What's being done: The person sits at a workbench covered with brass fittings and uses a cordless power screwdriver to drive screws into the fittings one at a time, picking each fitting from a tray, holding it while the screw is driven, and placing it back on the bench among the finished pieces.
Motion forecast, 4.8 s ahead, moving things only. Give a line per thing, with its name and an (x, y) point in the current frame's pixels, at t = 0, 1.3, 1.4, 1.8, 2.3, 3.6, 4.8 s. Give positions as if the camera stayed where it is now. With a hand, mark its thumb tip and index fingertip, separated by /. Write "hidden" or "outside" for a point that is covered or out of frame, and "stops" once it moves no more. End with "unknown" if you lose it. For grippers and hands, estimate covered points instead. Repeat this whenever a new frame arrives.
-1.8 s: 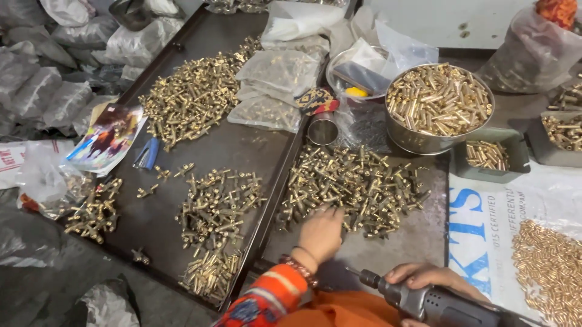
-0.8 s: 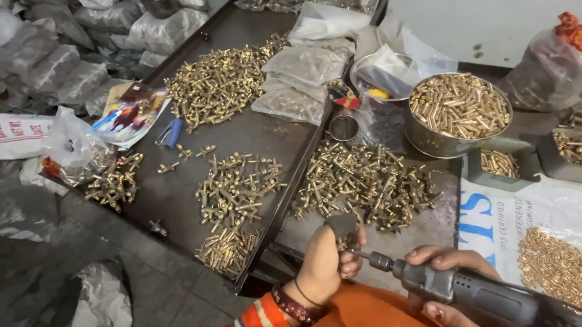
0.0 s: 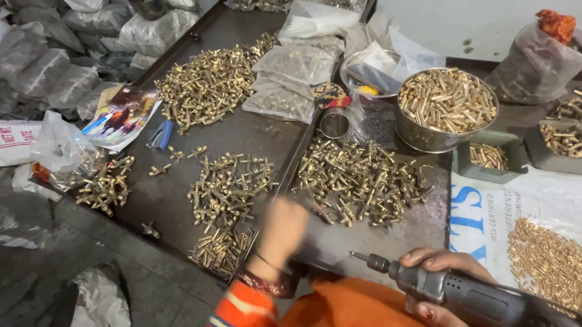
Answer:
gray power screwdriver: (468, 296) (464, 278) (460, 279) (449, 286) (439, 293) (453, 285) (453, 287)
brass fitting: hidden (339, 242) (338, 239) (326, 245) (320, 248) hidden hidden
left hand: (302, 203)/(311, 208) (343, 215)/(342, 235) (340, 214)/(342, 235) (324, 214)/(346, 237) (317, 217)/(340, 236) (320, 228)/(316, 202) (308, 224)/(338, 237)
right hand: (419, 303)/(427, 265) (417, 285)/(428, 248) (414, 288)/(426, 248) (408, 300)/(415, 256) (399, 308)/(404, 267) (430, 294)/(419, 266) (412, 303)/(418, 260)

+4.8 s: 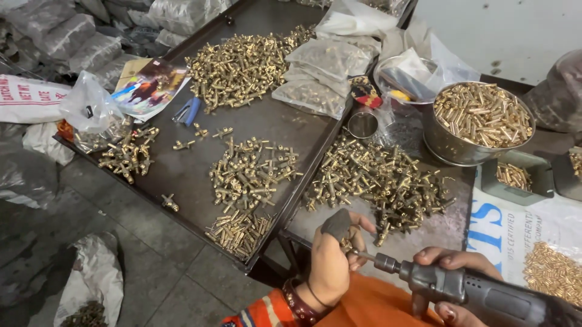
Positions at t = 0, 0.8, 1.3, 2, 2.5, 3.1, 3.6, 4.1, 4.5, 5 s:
gray power screwdriver: (482, 292) (483, 277) (480, 290) (486, 283) (472, 278) (477, 273) (426, 306) (406, 303) (395, 288) (418, 279)
brass fitting: (347, 243) (360, 249) hidden hidden hidden hidden hidden hidden hidden hidden
brass fitting: hidden hidden hidden (330, 202) (346, 241) (346, 242) (349, 247) (355, 255) hidden hidden
left hand: (341, 214)/(369, 230) (354, 228)/(372, 228) (294, 183)/(288, 175) (314, 195)/(314, 186) (350, 218)/(362, 237) (343, 208)/(375, 232) (361, 221)/(389, 254) (372, 240)/(393, 264) (340, 215)/(356, 229) (320, 198)/(312, 177)
right hand: (437, 303)/(448, 262) (455, 285)/(442, 248) (438, 295)/(441, 263) (434, 289)/(438, 256) (424, 284)/(431, 248) (448, 287)/(443, 248) outside/(438, 315) outside/(407, 315) outside/(424, 322) (462, 305)/(453, 308)

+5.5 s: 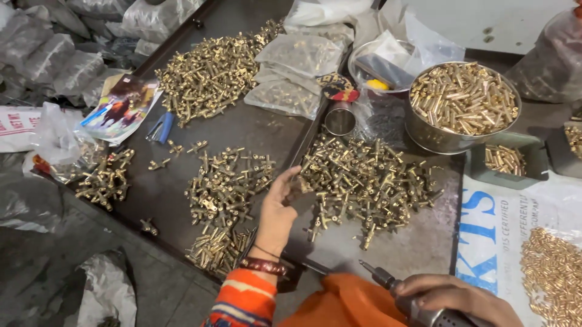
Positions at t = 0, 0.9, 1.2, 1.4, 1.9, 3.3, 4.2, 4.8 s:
gray power screwdriver: (436, 314) (451, 325) outside outside outside (448, 311) (452, 308) (458, 295)
brass fitting: (301, 184) (324, 260) (326, 261) (329, 265) (340, 280) hidden hidden hidden
brass fitting: hidden hidden hidden hidden hidden (299, 226) (310, 263) (334, 264)
left hand: (308, 199)/(300, 169) (317, 224)/(344, 262) (322, 227)/(345, 260) (326, 232)/(349, 263) (345, 248)/(364, 270) (289, 214)/(295, 205) (300, 228)/(329, 243) (329, 252)/(350, 253)
right hand: (444, 315)/(425, 306) outside/(423, 289) outside/(426, 301) outside/(424, 307) outside/(429, 315) (404, 316)/(412, 283) (409, 317)/(414, 272) (416, 307)/(416, 262)

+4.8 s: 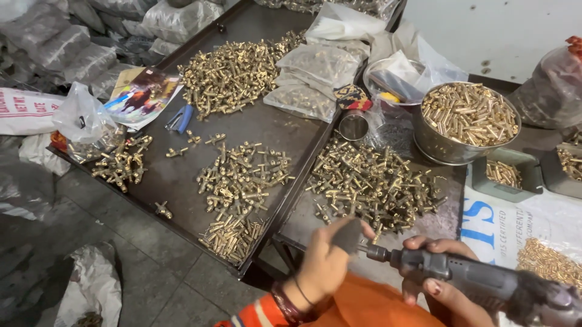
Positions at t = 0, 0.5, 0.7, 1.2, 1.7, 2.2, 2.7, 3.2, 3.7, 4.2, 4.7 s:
gray power screwdriver: (473, 276) (467, 302) (475, 297) (472, 287) (460, 297) (387, 300) (432, 314) (456, 306) (474, 291) (470, 290) (395, 299)
brass fitting: hidden hidden hidden (348, 245) (338, 246) (340, 256) hidden hidden hidden hidden hidden
brass fitting: hidden hidden hidden hidden hidden hidden hidden (333, 218) (357, 244) (339, 247) (336, 253)
left hand: (352, 236)/(371, 237) (324, 220)/(311, 221) (319, 219)/(317, 209) (350, 218)/(363, 241) (336, 213)/(361, 242) (354, 233)/(368, 258) (292, 184)/(283, 177) (331, 226)/(325, 217) (364, 222)/(364, 237) (329, 208)/(364, 244) (348, 225)/(366, 261)
right hand: (433, 287)/(433, 248) (419, 304)/(430, 274) (426, 302)/(437, 270) (421, 293)/(428, 261) (420, 307)/(427, 269) outside (444, 315)/(429, 308) (475, 310)/(446, 294) (427, 300)/(439, 264) (436, 305)/(444, 262) (427, 312)/(406, 305)

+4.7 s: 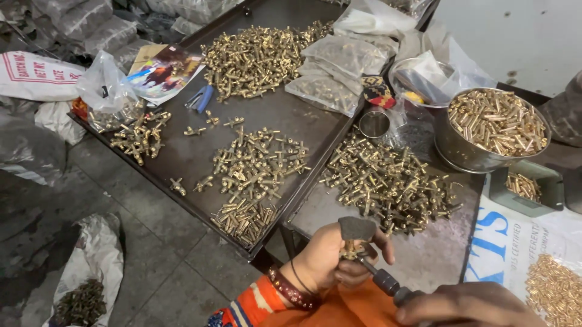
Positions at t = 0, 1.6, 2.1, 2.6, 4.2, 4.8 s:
gray power screwdriver: (409, 302) (417, 306) (413, 309) (411, 312) (472, 317) (413, 306)
brass fitting: (352, 250) (365, 248) (366, 255) (365, 256) (362, 251) (369, 260)
left hand: (367, 223)/(382, 261) (384, 223)/(398, 258) (389, 232)/(402, 263) (387, 231)/(401, 271) (377, 220)/(396, 253) (390, 236)/(405, 266)

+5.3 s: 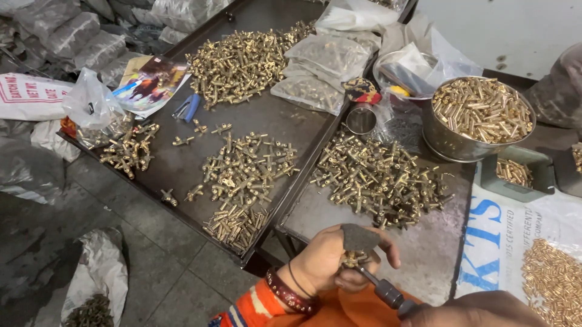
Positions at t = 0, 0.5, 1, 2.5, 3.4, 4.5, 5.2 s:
gray power screwdriver: (401, 306) (399, 308) (482, 309) (403, 313) (485, 265) (485, 271) (479, 262)
brass fitting: (353, 260) (353, 269) (351, 260) (350, 277) hidden (361, 226) (363, 230)
left hand: (370, 243)/(391, 263) (374, 262)/(390, 276) (368, 231)/(391, 259) (375, 259)/(390, 286) (456, 304)/(460, 233) (361, 199)/(382, 219) (363, 212)/(382, 223)

